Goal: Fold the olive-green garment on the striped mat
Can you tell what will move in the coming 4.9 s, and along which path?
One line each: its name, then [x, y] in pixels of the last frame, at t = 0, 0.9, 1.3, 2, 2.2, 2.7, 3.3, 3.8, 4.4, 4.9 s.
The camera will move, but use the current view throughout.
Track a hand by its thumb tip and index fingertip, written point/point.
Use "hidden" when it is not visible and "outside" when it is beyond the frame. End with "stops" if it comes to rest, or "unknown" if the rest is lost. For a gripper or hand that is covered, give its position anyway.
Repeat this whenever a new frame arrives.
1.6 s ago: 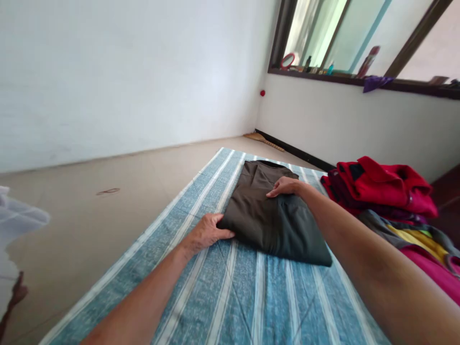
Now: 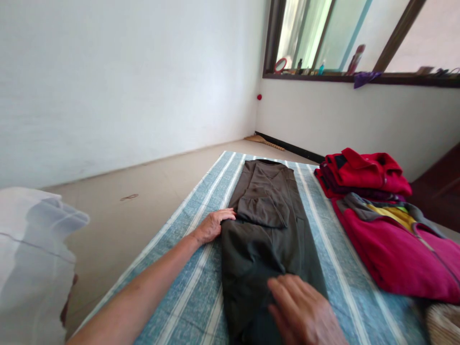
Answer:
olive-green zip jacket: [267, 230] [277, 231] [282, 230] [281, 242] [277, 238] [279, 242] [277, 240] stops
left hand: [231, 227]/[237, 223] [224, 227]/[232, 219] [222, 226]/[223, 221] [199, 270]/[197, 259] [198, 274]/[197, 261] [207, 278]/[207, 265] [209, 272]/[209, 261] [212, 267]/[211, 258] [207, 276]/[209, 265] [220, 314]/[218, 322]

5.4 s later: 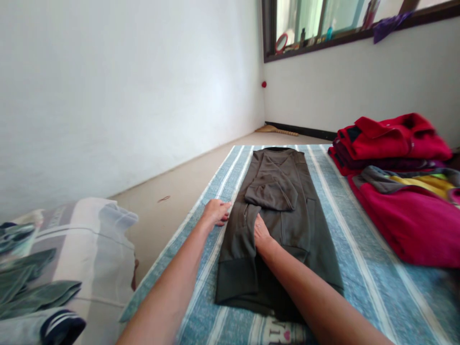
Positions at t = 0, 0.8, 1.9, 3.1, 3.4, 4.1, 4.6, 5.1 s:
left hand: [232, 204]/[231, 211] [238, 199]/[236, 207] [239, 200]/[234, 206] [239, 200]/[233, 205] [239, 204]/[238, 199] [245, 227]/[244, 216] [249, 242]/[245, 224] [249, 252]/[246, 233]
right hand: [235, 224]/[231, 211] [239, 220]/[233, 212] [239, 225]/[231, 217] [237, 235]/[226, 224] [234, 251]/[225, 242] [257, 238]/[253, 242] [257, 216]/[258, 218] [259, 216]/[261, 219]

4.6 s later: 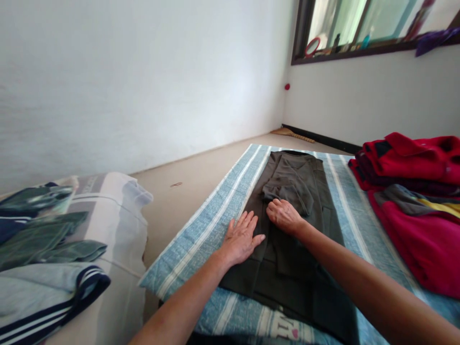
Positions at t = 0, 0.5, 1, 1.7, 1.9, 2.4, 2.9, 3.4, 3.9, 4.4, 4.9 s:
olive-green zip jacket: [296, 211] [297, 214] [294, 220] [294, 220] [294, 220] [284, 215] stops
left hand: [262, 237]/[258, 218] [261, 246]/[259, 227] [263, 244]/[260, 227] [239, 245]/[234, 233] [240, 249]/[235, 232] [237, 250]/[234, 238] [238, 249]/[235, 237] [233, 247]/[236, 236] [232, 235]/[253, 232] [241, 237]/[262, 244] [240, 244]/[268, 242]
right hand: [271, 213]/[271, 216] [273, 214]/[274, 217] [263, 225]/[258, 214] [269, 257]/[265, 243] [280, 235]/[276, 224] [286, 183]/[289, 184] [301, 246]/[288, 243] [331, 277]/[303, 263] [374, 310]/[326, 275] [342, 286]/[317, 265] [332, 293]/[303, 262]

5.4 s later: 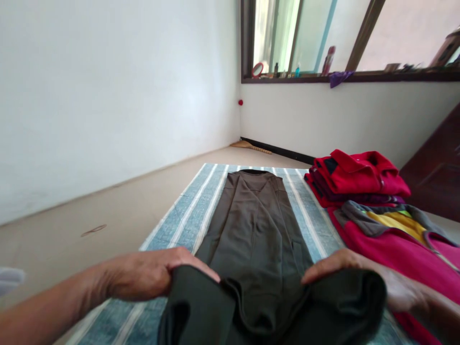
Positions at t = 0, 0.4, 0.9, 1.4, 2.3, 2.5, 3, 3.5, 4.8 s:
olive-green zip jacket: [255, 254] [259, 216] [260, 217] [254, 214] [257, 216] [257, 217] [257, 218] stops
left hand: [199, 286]/[218, 290] [226, 201]/[230, 208] [223, 214]/[227, 216] [215, 239]/[217, 225] [218, 248]/[218, 221] [216, 245]/[219, 223] [215, 233]/[218, 227] [215, 241]/[212, 222] [215, 250]/[211, 220]
right hand: [327, 259]/[304, 263] [287, 201]/[281, 204] [284, 207]/[284, 202] [267, 223]/[267, 213] [265, 228]/[265, 219] stops

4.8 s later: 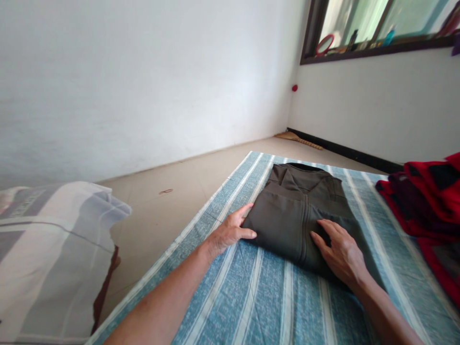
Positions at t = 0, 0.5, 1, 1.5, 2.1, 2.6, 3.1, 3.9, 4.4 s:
left hand: [257, 237]/[255, 205] [255, 229]/[252, 205] [254, 236]/[255, 207] [250, 242]/[255, 209] [249, 240]/[256, 209] [254, 227]/[255, 211] [253, 219]/[245, 226] [254, 242]/[260, 215] [248, 222]/[252, 213]
right hand: [313, 232]/[315, 222] [314, 233]/[315, 223] [299, 238]/[300, 226] [258, 237]/[258, 227] [259, 235]/[258, 227] [260, 232]/[257, 227] [260, 230]/[257, 229] [262, 241]/[257, 226] [279, 238]/[267, 222]

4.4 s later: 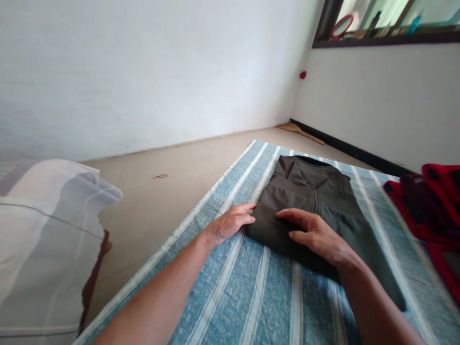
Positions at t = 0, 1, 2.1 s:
left hand: [254, 217]/[257, 206] [260, 225]/[265, 211] [263, 210]/[257, 221]
right hand: [290, 237]/[276, 218] [269, 234]/[267, 219] [295, 231]/[284, 225]

